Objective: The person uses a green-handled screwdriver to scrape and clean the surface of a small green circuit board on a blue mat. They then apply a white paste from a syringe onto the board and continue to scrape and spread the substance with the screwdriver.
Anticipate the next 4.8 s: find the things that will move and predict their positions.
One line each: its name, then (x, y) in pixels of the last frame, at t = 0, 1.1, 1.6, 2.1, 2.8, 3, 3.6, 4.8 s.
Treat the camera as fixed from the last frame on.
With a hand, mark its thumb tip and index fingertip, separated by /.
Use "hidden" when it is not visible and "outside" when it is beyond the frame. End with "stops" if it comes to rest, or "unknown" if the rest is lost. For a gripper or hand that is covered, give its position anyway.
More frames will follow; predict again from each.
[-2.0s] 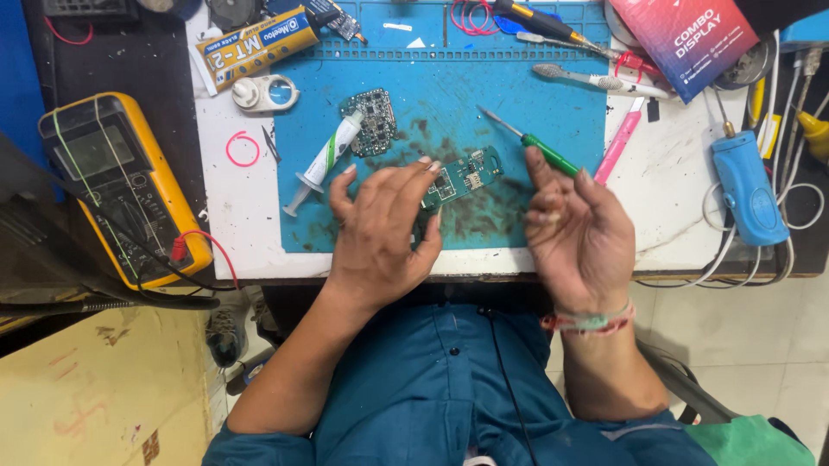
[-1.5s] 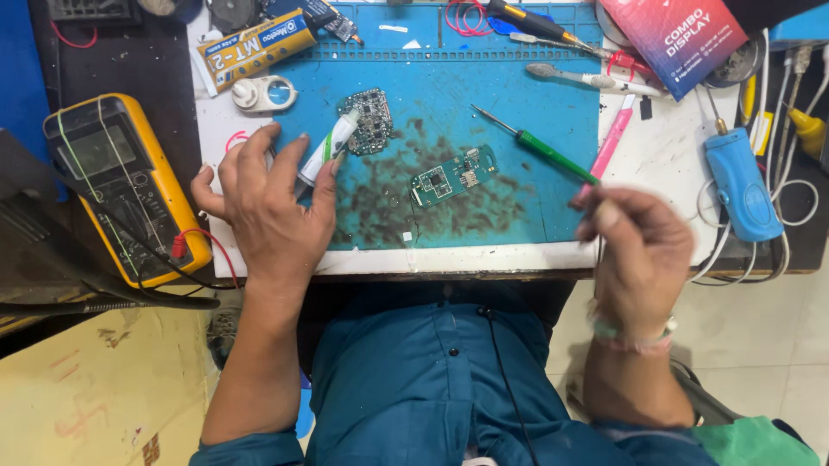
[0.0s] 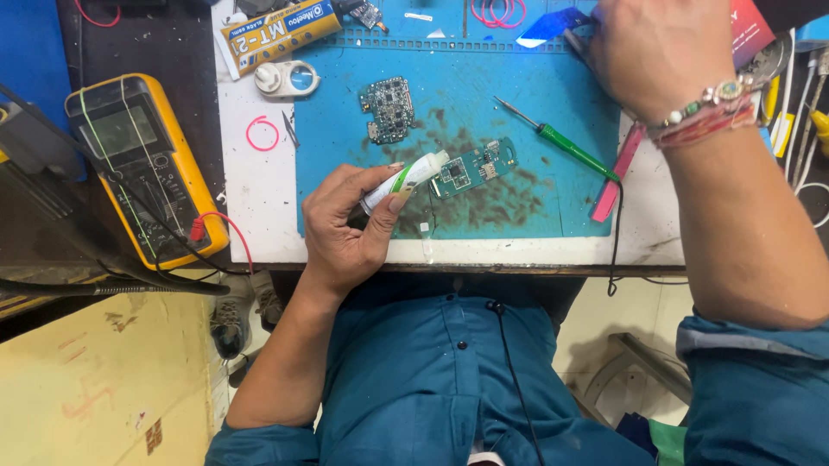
white paste syringe: (392, 189) (401, 192) (391, 193) (384, 195) (405, 194) (406, 195) (404, 199) (334, 151)
left hand: (404, 194)/(396, 168) (412, 197)/(403, 174) (398, 197)/(395, 178) (389, 199)/(386, 180) (406, 194)/(409, 177) (405, 193)/(410, 177) (403, 197)/(408, 181) (504, 212)/(518, 186)
right hand: (601, 40)/(615, 37) (601, 12)/(606, 8) unknown

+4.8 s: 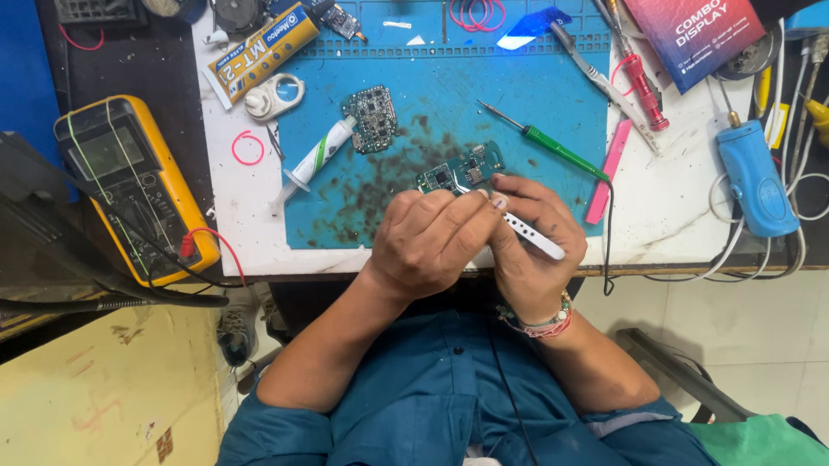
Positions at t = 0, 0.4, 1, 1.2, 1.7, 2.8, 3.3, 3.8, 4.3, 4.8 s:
green-handled screwdriver-like tool with cord: (544, 140) (544, 140) (620, 98) (734, 114) (533, 250) (502, 262) stops
curved metal tweezers: (510, 221) (407, 189) (395, 191) (395, 190) (403, 197) stops
left hand: (483, 221)/(495, 195) (434, 188)/(421, 177) (431, 188)/(412, 184) (430, 187)/(419, 185) stops
right hand: (485, 212)/(495, 196) (556, 163)/(579, 136) (638, 146)/(612, 125) (688, 162)/(686, 130) (522, 238)/(532, 223) (485, 242)/(496, 239) stops

